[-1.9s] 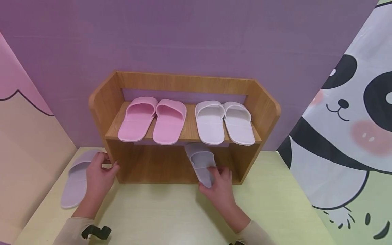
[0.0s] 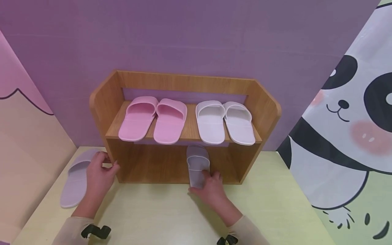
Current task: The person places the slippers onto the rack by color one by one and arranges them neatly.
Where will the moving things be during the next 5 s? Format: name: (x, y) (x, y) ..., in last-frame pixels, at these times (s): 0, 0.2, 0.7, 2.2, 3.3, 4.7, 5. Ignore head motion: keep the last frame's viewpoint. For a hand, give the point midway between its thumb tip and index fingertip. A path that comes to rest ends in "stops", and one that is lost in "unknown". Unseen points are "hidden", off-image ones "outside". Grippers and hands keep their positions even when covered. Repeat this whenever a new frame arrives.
left hand: (126, 160) (126, 160) (125, 159) (125, 160) (126, 161) (96, 178) (96, 178)
right hand: (204, 179) (206, 178) (226, 174) (256, 159) stops

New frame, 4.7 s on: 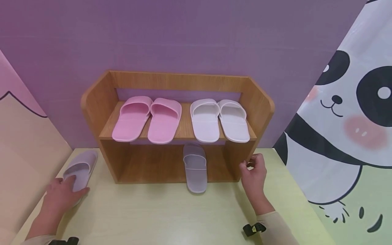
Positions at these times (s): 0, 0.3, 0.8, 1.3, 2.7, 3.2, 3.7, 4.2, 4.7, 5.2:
lavender slipper: (78, 176) (79, 175) (79, 176) (82, 171) (77, 146) (72, 140) (63, 136) (58, 132) (64, 132) (104, 139)
left hand: (92, 179) (92, 180) (91, 181) (94, 178) (93, 159) (90, 156) (82, 154) (78, 153) (83, 155) (109, 159)

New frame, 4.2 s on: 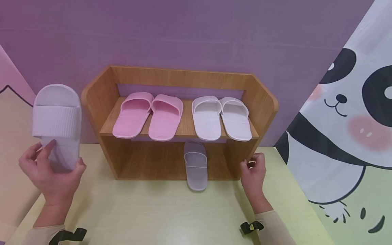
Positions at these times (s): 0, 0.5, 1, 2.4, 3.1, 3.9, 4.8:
lavender slipper: (58, 128) (64, 127) (104, 136) (164, 163) (172, 169) (170, 170) (164, 163)
left hand: (78, 149) (83, 151) (109, 156) (156, 175) (163, 181) (165, 182) (166, 173)

